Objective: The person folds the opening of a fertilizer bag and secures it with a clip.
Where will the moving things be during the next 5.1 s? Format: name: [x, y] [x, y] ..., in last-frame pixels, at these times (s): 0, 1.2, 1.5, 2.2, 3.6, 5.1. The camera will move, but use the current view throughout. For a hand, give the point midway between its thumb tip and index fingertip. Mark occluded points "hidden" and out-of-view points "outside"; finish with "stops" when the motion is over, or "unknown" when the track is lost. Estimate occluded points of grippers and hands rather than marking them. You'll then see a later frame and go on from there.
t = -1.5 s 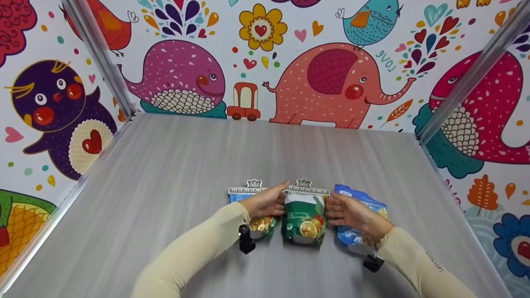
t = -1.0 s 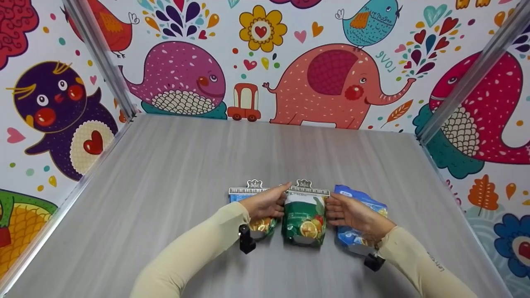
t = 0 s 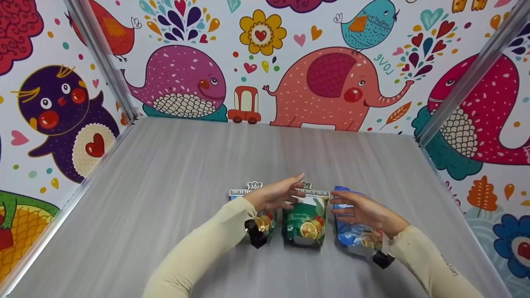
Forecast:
left hand: [303, 185] [326, 178] [330, 179] [338, 186] [344, 192] [342, 192]
right hand: [334, 196] [366, 182] [372, 182] [383, 188] [396, 204] [392, 202]

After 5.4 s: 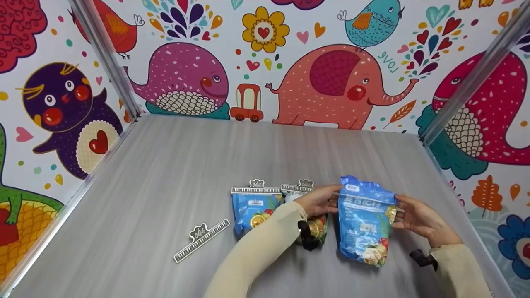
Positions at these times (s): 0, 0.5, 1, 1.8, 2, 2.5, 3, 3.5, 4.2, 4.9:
blue fertilizer bag: [366, 220] [366, 221] [368, 217] [368, 209] [368, 206] [370, 200] [369, 198] [368, 201] [369, 206] [370, 208]
left hand: [345, 192] [342, 192] [344, 188] [344, 182] [344, 181] [346, 178] [346, 178] [344, 184] [345, 190] [345, 193]
right hand: [395, 199] [396, 200] [398, 195] [403, 189] [404, 188] [405, 185] [406, 187] [406, 192] [407, 200] [410, 204]

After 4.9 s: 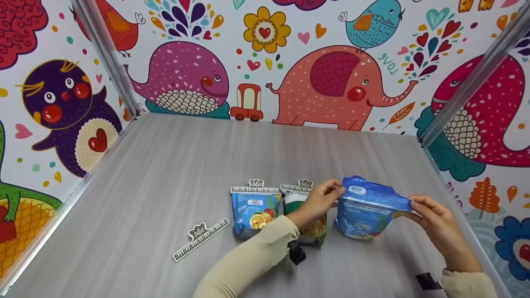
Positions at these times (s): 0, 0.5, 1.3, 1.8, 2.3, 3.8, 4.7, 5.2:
blue fertilizer bag: [369, 208] [370, 208] [366, 208] [364, 207] [363, 208] [357, 213] [356, 218] [358, 219]
left hand: [345, 193] [344, 193] [344, 193] [344, 193] [344, 195] [337, 193] [339, 192] [359, 208]
right hand: [409, 204] [420, 196] [385, 212] [373, 214] stops

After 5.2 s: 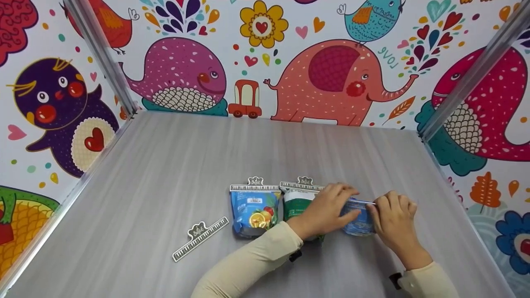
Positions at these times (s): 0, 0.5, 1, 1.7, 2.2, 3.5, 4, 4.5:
left hand: [360, 206] [364, 212] [361, 207] [357, 207] [355, 209] [347, 206] stops
right hand: [373, 208] [373, 209] [373, 209] [373, 212] [376, 211] [388, 214] stops

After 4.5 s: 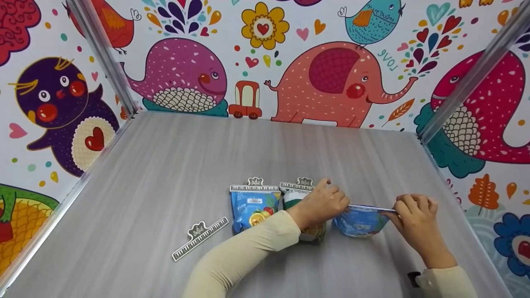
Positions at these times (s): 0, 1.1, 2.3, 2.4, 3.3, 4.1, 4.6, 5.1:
left hand: [347, 207] [330, 200] [270, 189] [266, 189] [231, 195] [216, 212] [216, 216] [216, 219]

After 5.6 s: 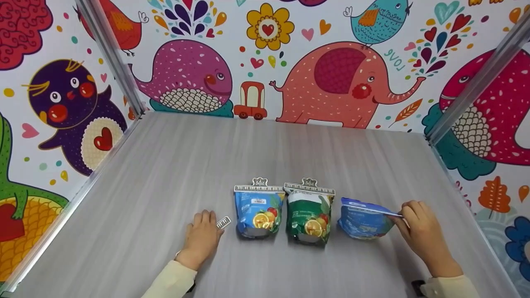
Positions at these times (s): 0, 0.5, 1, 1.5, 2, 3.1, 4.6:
piano-key bag clip: [204, 237] [203, 237] [202, 236] [202, 235] [201, 232] [232, 200] [276, 201]
left hand: [217, 225] [210, 229] [210, 233] [210, 233] [209, 228] [247, 199] [298, 204]

